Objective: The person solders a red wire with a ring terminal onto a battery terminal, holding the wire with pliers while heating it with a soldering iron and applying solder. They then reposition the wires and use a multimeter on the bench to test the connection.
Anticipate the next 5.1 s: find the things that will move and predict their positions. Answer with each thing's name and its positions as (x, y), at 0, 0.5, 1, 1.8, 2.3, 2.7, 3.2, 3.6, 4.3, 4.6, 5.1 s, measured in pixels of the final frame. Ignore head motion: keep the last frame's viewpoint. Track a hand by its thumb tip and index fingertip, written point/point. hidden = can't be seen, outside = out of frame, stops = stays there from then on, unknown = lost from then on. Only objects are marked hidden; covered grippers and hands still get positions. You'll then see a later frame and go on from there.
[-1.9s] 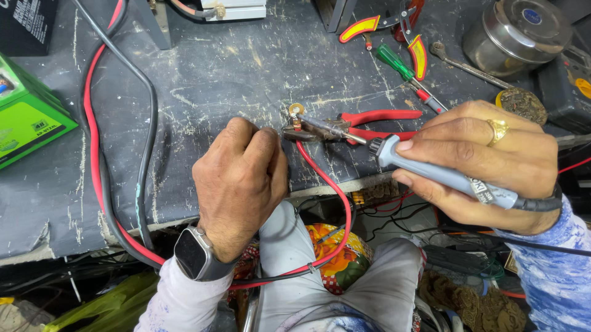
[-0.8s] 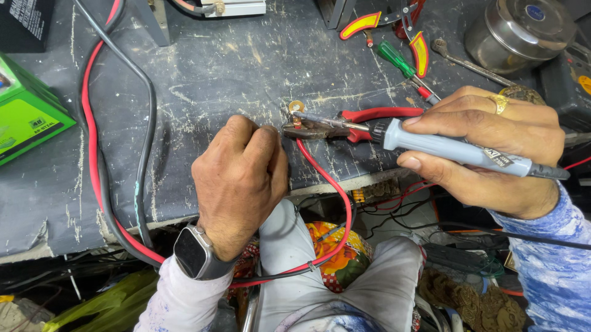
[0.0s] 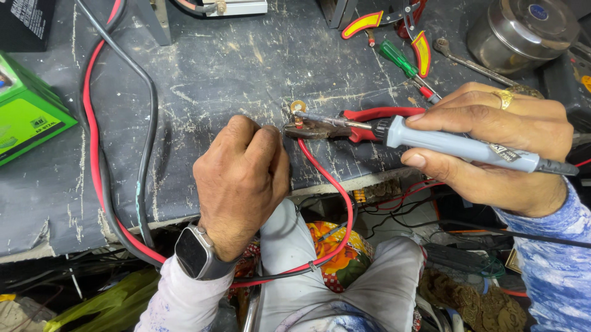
light blue soldering iron: (425, 139) (427, 139) (425, 139) (430, 136) (436, 115) (433, 129) (430, 135) (429, 134) (425, 146) (420, 163) (411, 178)
left hand: (279, 143)/(274, 143) (279, 144)/(274, 144) (279, 144)/(276, 143) (282, 148)/(279, 144) (285, 149)/(281, 148) (287, 145)/(283, 145) (286, 145)/(284, 145) (287, 143)/(283, 145) (291, 132)/(285, 135) (275, 123)/(267, 108) (270, 127)/(255, 96)
right hand: (409, 152)/(417, 117) (409, 150)/(418, 116) (408, 151)/(417, 117) (411, 147)/(420, 111) (417, 126)/(425, 95) (415, 143)/(425, 106) (412, 150)/(421, 112) (411, 148)/(421, 111) (405, 157)/(416, 123) (404, 169)/(417, 138) (391, 180)/(410, 157)

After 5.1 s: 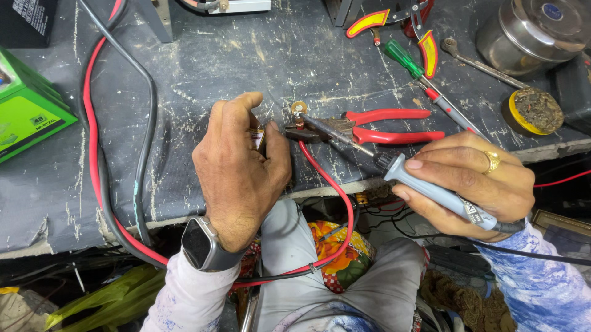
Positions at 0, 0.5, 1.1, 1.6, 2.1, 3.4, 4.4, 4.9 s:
right hand: (394, 183)/(413, 160) (395, 185)/(410, 165) (397, 199)/(405, 173) (418, 183)/(424, 154) (407, 184)/(416, 157) (403, 187)/(411, 162) (409, 184)/(417, 158) (408, 183)/(417, 155)

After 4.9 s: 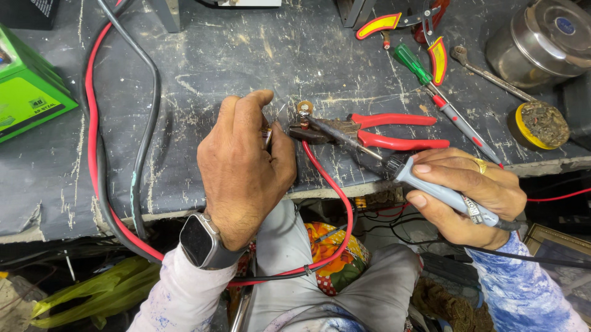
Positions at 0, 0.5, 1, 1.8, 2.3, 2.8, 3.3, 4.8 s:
light blue soldering iron: (421, 184) (421, 183) (419, 182) (424, 178) (427, 176) (428, 172) (431, 164) (421, 186)
small roll of solder wire: (267, 137) (267, 137) (267, 137) (264, 137) hidden hidden hidden (256, 133)
left hand: (275, 127)/(268, 93) (275, 126)/(268, 92) (274, 125)/(268, 93) (276, 122)/(266, 118) (283, 127)/(278, 132) (291, 134)/(282, 141) (291, 135)/(285, 141) (268, 117)/(264, 108)
right hand: (410, 190)/(421, 163) (412, 189)/(423, 164) (410, 190)/(421, 163) (414, 185)/(425, 157) (415, 184)/(425, 156) (418, 183)/(425, 153) (425, 176)/(431, 142) (407, 195)/(423, 165)

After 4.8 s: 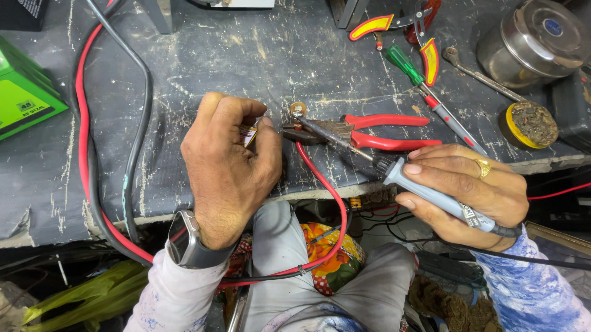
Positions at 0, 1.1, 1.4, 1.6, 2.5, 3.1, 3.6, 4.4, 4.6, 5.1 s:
small roll of solder wire: (249, 135) (253, 135) (257, 136) (268, 138) hidden hidden hidden hidden hidden hidden
left hand: (262, 119)/(258, 110) (265, 123)/(255, 123) (269, 122)/(259, 124) (278, 127)/(273, 124) (282, 139)/(285, 128) unknown
right hand: (400, 194)/(416, 166) (401, 188)/(414, 162) (400, 190)/(413, 164) (400, 190)/(413, 166) (402, 189)/(416, 158) stops

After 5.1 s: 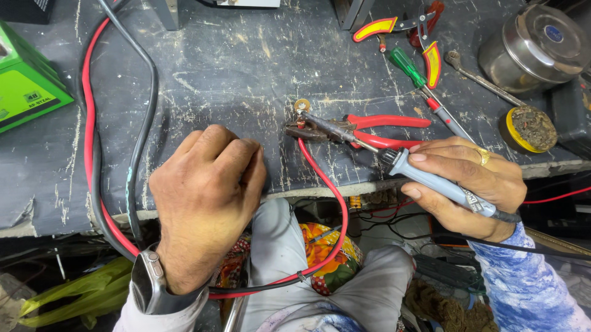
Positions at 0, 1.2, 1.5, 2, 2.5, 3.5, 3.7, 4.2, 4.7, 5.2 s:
left hand: (257, 153)/(251, 154) (257, 146)/(250, 150) (258, 145)/(250, 150) (259, 145)/(250, 151) (259, 147)/(252, 151) (264, 144)/(256, 151) (265, 141)/(257, 150) (264, 140)/(258, 145) (265, 142)/(258, 145) (269, 137)/(259, 148)

